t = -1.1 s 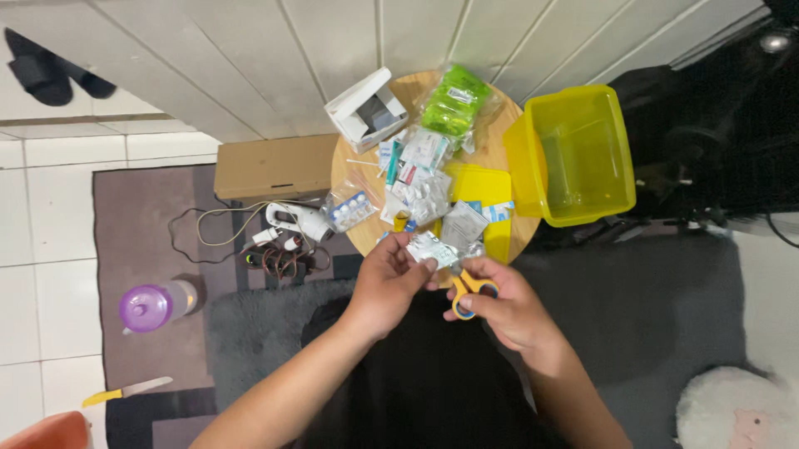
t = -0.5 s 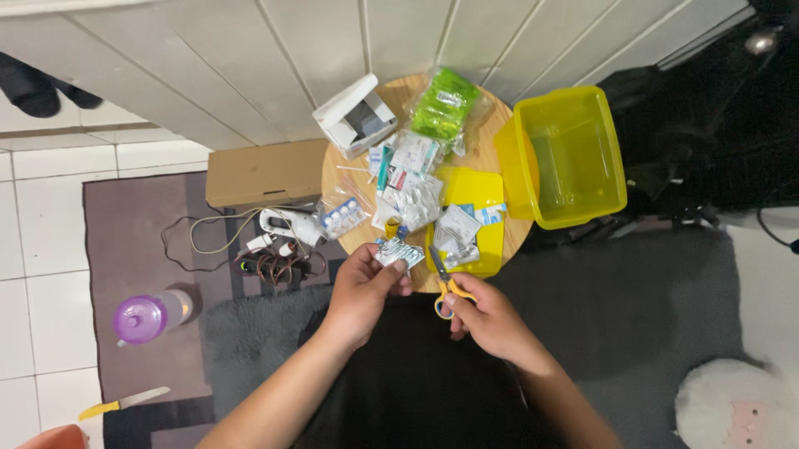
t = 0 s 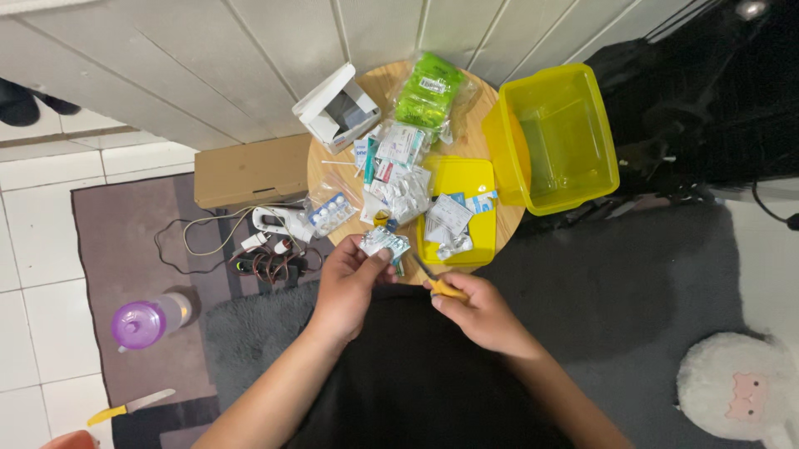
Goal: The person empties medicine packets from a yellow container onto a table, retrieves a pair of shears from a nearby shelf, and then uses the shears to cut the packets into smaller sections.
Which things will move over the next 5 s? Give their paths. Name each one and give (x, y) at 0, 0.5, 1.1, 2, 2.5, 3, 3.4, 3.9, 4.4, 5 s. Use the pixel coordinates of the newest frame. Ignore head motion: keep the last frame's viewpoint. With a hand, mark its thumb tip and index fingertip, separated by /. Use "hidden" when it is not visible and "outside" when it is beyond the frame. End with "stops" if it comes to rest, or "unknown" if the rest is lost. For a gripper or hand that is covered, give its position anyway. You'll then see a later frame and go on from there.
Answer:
yellow-handled scissors: (436, 282) (432, 288) (432, 293) (434, 287) (439, 285) (453, 277) (463, 279) (458, 290) (457, 286) (460, 268)
silver foil medicine packet: (385, 244) (386, 241) (400, 237) (407, 233) (417, 242) (442, 241) (431, 236) (440, 249) (439, 243) (432, 230)
left hand: (385, 251)/(383, 246) (384, 250)/(381, 245) (398, 251)/(395, 246) (409, 250)/(402, 246) (419, 262)/(416, 256) (440, 256)/(441, 252) (431, 246)/(435, 239) (434, 255)/(436, 246) (436, 251)/(431, 240) (436, 233)/(429, 227)
right hand: (437, 297)/(426, 290) (457, 281)/(428, 280) (435, 313)/(423, 289) (435, 306)/(421, 283) (440, 305)/(427, 281) (452, 294)/(440, 278) (463, 297)/(452, 281) (462, 308)/(444, 290) (456, 307)/(445, 287) (460, 284)/(452, 269)

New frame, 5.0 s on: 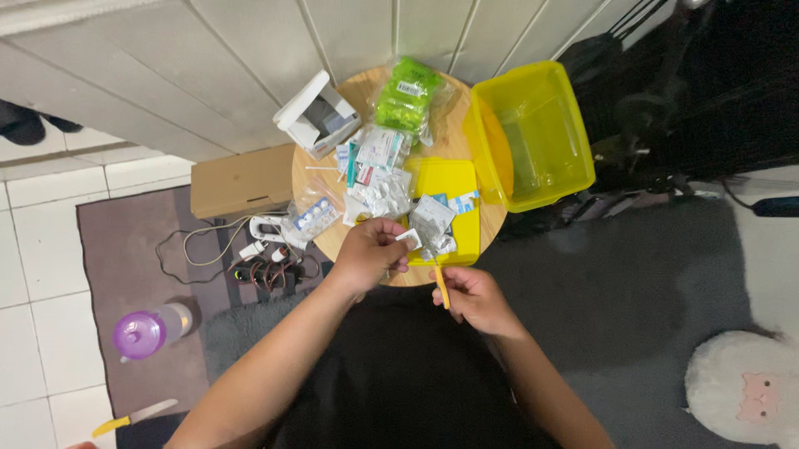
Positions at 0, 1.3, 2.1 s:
yellow-handled scissors: (439, 277) (444, 212) (443, 228)
clear bag with blue pill blister pack: (313, 217) (311, 223) (367, 255)
left hand: (412, 243)/(406, 237) (310, 232)/(285, 218) (351, 271)/(352, 268)
right hand: (439, 293)/(432, 278) (440, 229)/(448, 211) (430, 247)/(433, 219)

